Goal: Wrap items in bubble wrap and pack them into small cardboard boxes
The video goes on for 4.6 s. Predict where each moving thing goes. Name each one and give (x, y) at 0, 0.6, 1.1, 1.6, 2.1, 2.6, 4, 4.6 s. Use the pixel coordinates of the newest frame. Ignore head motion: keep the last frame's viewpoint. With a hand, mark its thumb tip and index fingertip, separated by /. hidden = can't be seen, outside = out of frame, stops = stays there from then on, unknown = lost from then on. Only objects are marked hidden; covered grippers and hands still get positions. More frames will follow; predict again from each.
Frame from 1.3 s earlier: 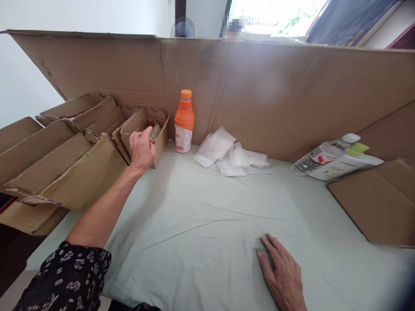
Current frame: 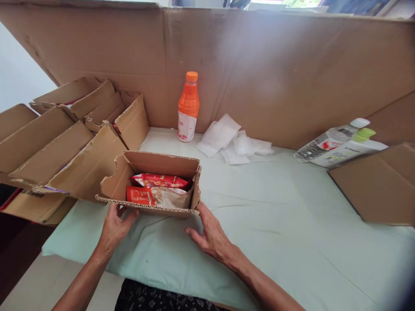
small cardboard box with red and white snack packets: (154, 186) (192, 153) (188, 150) (190, 151) (200, 146) stops
bubble wrap strip: hidden hidden hidden hidden (281, 142) (313, 180) (208, 202) (204, 206)
left hand: (139, 207)/(130, 192) (176, 172)/(167, 164) (173, 174)/(165, 167) (177, 174)/(166, 166) (182, 173)/(169, 159) (244, 219)/(236, 188) (190, 225)/(185, 203) (190, 228)/(195, 215)
right hand: (191, 227)/(194, 198) (225, 176)/(217, 165) (228, 156)/(222, 156) (267, 182)/(258, 175) (300, 132)/(295, 129) (364, 166)/(363, 158) (207, 245)/(200, 236) (207, 244)/(202, 235)

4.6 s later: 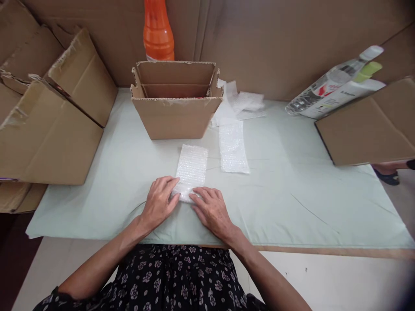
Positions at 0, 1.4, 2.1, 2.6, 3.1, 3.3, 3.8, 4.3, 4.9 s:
small cardboard box with red and white snack packets: (176, 102) (176, 102) (177, 107) (164, 136) (162, 133) (171, 142) (175, 174) (338, 199) outside
bubble wrap strip: (191, 171) (190, 199) (251, 101) (169, 152) (175, 150) (175, 150) (175, 150) (175, 150) hidden
left hand: (177, 193)/(181, 181) (182, 196)/(176, 174) (157, 124)/(171, 109) (128, 167)/(133, 156) (124, 169)/(91, 148) (136, 169)/(122, 153) (141, 196)/(135, 186) (243, 200)/(249, 177) (275, 216)/(286, 190)
right hand: (195, 204)/(189, 198) (195, 207)/(192, 190) (254, 106)/(248, 99) (188, 143)/(185, 147) unknown

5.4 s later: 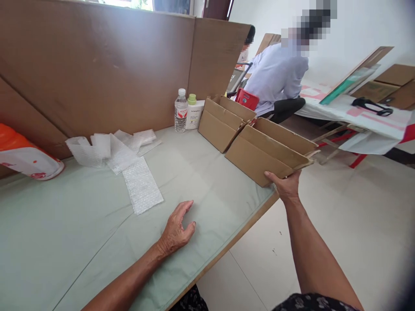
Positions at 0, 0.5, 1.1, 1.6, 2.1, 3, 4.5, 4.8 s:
small cardboard box with red and white snack packets: (269, 154) (156, 181) stops
small cardboard box with white and purple packs: outside outside outside hidden (29, 256) (15, 182) outside outside
bubble wrap strip: (142, 185) (142, 185) (125, 165) (95, 149) (95, 149) (95, 149) (67, 254) (70, 247)
left hand: (191, 223)/(194, 202) (192, 232)/(198, 215) outside/(62, 282) unknown
right hand: (267, 168)/(282, 162) (228, 189)/(240, 174) (130, 174)/(135, 173) (62, 183)/(76, 172) (92, 223)/(95, 210) (72, 190)/(76, 174) (114, 205)/(111, 199) (84, 258)/(71, 253)

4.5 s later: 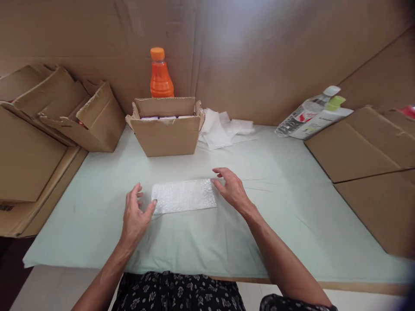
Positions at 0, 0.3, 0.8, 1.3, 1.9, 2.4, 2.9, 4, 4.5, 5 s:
small cardboard box with white and purple packs: (166, 128) (166, 128) (166, 128) (166, 128) (166, 128) (166, 128) (166, 128) (223, 172) (324, 173) (343, 151)
bubble wrap strip: (184, 196) (183, 193) (182, 196) (184, 173) (172, 116) (173, 121) (386, 149) stops
left hand: (155, 199)/(143, 184) (166, 196)/(172, 193) (154, 201)/(152, 191) (145, 178)/(149, 164) (141, 113)/(151, 116) (147, 120)/(152, 122) unknown
right hand: (214, 179)/(211, 173) (182, 203)/(174, 194) (209, 191)/(210, 187) (207, 170)/(203, 152) (193, 108)/(189, 111) (195, 113)/(193, 116) (190, 106)/(187, 113) (238, 205)/(256, 186) (300, 209)/(323, 201) (330, 185)/(338, 181)

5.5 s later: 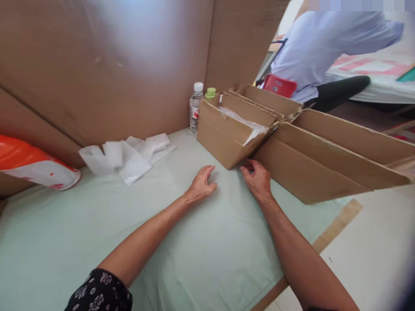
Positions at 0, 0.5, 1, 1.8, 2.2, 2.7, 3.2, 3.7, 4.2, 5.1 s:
small cardboard box with red snack packets: outside outside outside outside (18, 193) stops
bubble wrap strip: (133, 164) (133, 164) (133, 164) (133, 164) (133, 164) (113, 158) (69, 255) (86, 274) (89, 281) (80, 259)
left hand: (216, 184)/(217, 166) (84, 249)/(94, 236) outside (1, 291)/outside (38, 223)/(25, 218) (36, 226)/(7, 223) outside/(40, 286) outside/(41, 296) outside outside

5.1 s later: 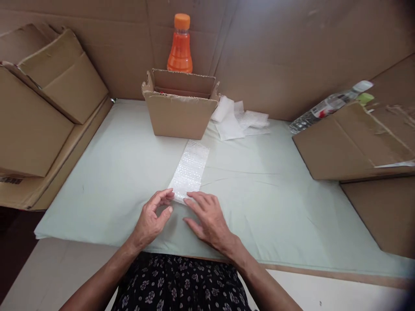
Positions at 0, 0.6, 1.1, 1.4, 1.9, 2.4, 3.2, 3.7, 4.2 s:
small cardboard box with red snack packets: (180, 105) (180, 105) (180, 105) (180, 105) (180, 105) (187, 106) (187, 155) stops
bubble wrap strip: (189, 171) (187, 182) (184, 190) (186, 185) (188, 203) (223, 177) (173, 167) (174, 167) hidden
left hand: (170, 207)/(173, 191) (175, 200)/(181, 188) (172, 201)/(177, 189) (166, 199)/(159, 183) (178, 193)/(174, 175) (172, 106)/(178, 106) (155, 180)/(164, 179) (156, 174)/(166, 171) (159, 170)/(168, 164)
right hand: (190, 211)/(185, 196) (196, 210)/(191, 199) (194, 209)/(190, 199) (190, 200)/(185, 194) (191, 204)/(189, 195) (232, 176)/(227, 171) (187, 165)/(187, 171) (186, 168)/(181, 176) (182, 165)/(181, 170)

